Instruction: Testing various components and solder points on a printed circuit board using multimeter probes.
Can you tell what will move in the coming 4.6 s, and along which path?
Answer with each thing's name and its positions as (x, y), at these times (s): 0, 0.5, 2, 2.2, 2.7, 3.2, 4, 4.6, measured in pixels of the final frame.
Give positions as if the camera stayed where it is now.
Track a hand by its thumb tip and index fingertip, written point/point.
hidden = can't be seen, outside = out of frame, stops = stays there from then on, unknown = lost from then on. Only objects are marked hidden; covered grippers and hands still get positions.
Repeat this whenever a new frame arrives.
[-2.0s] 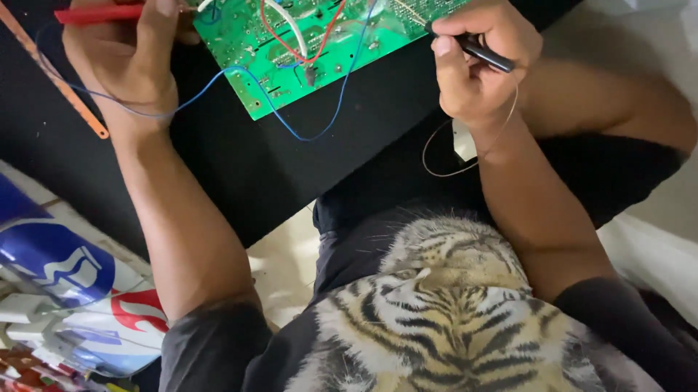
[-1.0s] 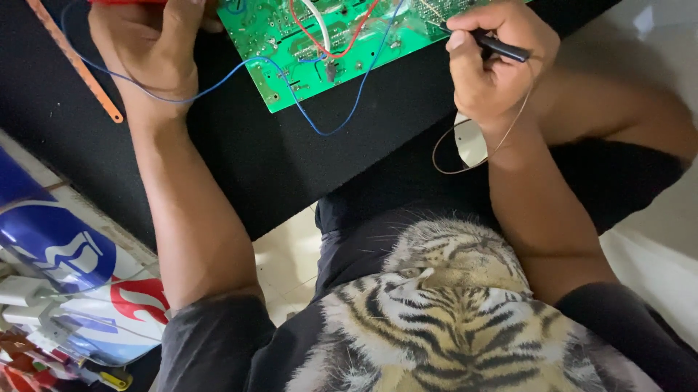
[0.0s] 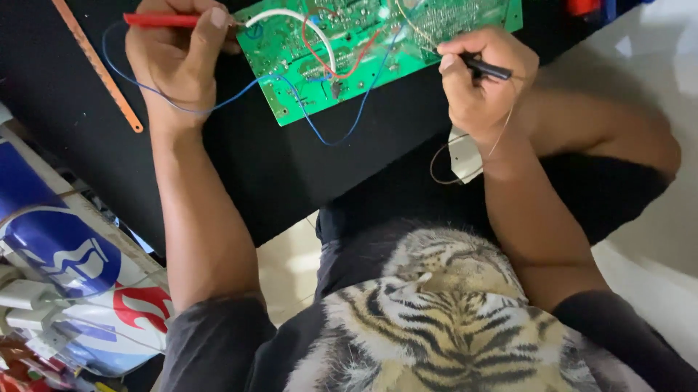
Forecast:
black multimeter probe: (477, 65) (479, 58) (459, 53) (464, 55) (463, 57) (467, 59) stops
right hand: (448, 56)/(444, 52) (451, 51)/(446, 47) (433, 53)/(428, 49) (437, 54)/(430, 48) (437, 52)/(435, 46) (438, 53)/(437, 50) stops

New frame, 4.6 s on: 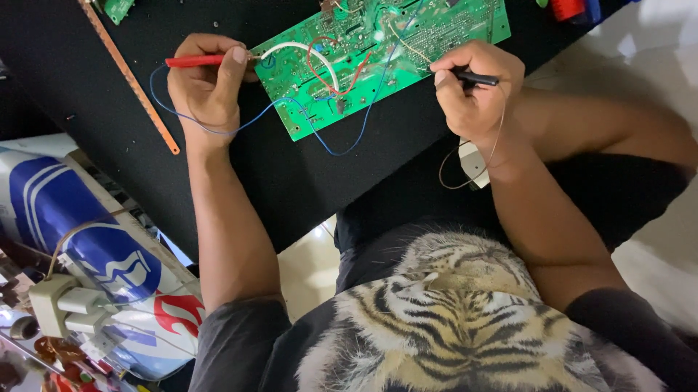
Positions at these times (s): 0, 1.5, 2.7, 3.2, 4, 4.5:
red multimeter probe: (209, 60) (210, 60) (214, 54) (209, 57) (109, 61) (295, 150)
black multimeter probe: (468, 76) (471, 74) (476, 70) (505, 51) (495, 51) (435, 76)
long green circuit board with wires: (381, 45) (381, 45) (381, 45) (379, 41) (344, 41) (334, 41)
left hand: (237, 51)/(235, 46) (237, 52)/(236, 46) (239, 46)/(239, 41) (236, 48)/(235, 44) (130, 35)/(126, 26) (345, 118)/(337, 98)
right hand: (439, 73)/(438, 72) (449, 68)/(443, 71) (455, 64)/(448, 67) (486, 36)/(486, 22) (473, 40)/(475, 27) (395, 75)/(407, 50)

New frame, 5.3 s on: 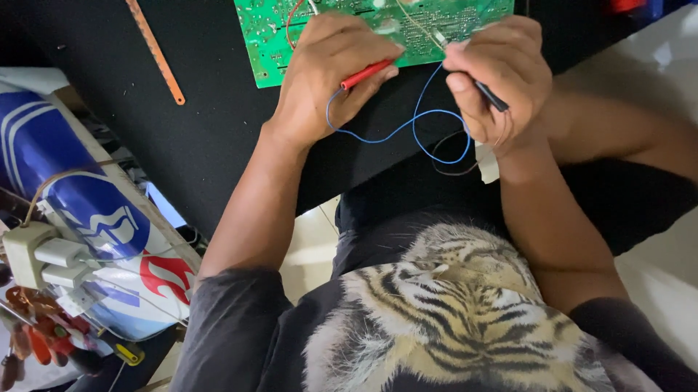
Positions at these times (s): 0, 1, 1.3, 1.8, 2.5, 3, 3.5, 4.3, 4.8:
black multimeter probe: (482, 87) (460, 79) (460, 77) (461, 75) (462, 78) (463, 79) (466, 69) stops
right hand: (444, 70)/(444, 55) (432, 75)/(434, 69) (433, 73)/(436, 67) (434, 69)/(437, 65) (434, 77)/(439, 64) (435, 80)/(440, 67) (437, 68)/(444, 57) stops

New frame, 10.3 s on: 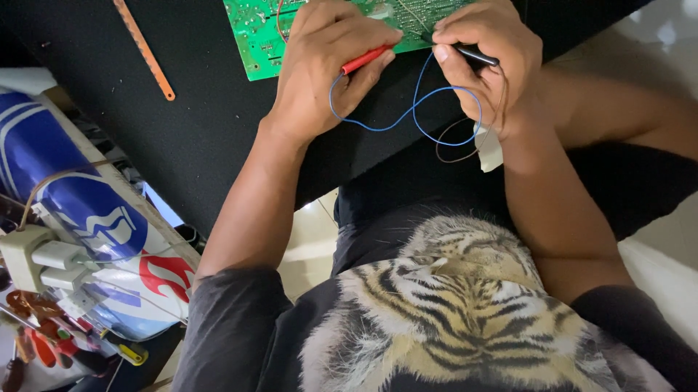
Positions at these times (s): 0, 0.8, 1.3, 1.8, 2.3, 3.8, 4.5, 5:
black multimeter probe: (464, 50) (464, 50) (465, 50) (476, 56) (472, 56) (501, 35) (503, 56) (494, 45)
right hand: (436, 48)/(438, 41) (436, 46)/(439, 41) (439, 46)/(442, 38) (446, 53)/(448, 45) (443, 53)/(445, 46) (474, 24)/(486, 9) (472, 47)/(478, 43) (470, 33)/(472, 25)

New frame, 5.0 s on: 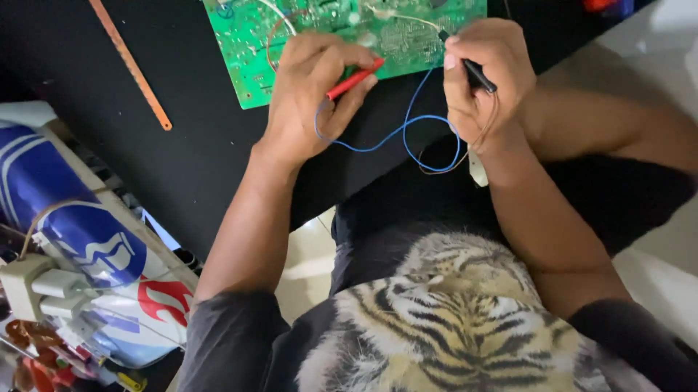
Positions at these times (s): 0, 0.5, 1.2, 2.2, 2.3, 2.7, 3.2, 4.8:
red multimeter probe: (357, 78) (360, 79) (355, 78) (339, 61) (336, 61) (338, 59) (331, 58) (364, 81)
black multimeter probe: (470, 64) (492, 67) (522, 71) (546, 66) (547, 67) (417, 133) (500, 86) (554, 30)
left hand: (370, 84)/(371, 60) (376, 78)/(363, 67) (375, 79)/(373, 63) (362, 59)/(361, 62) (359, 58)/(357, 64) (361, 63)/(363, 62) (373, 76)/(359, 55) (371, 93)/(385, 75)

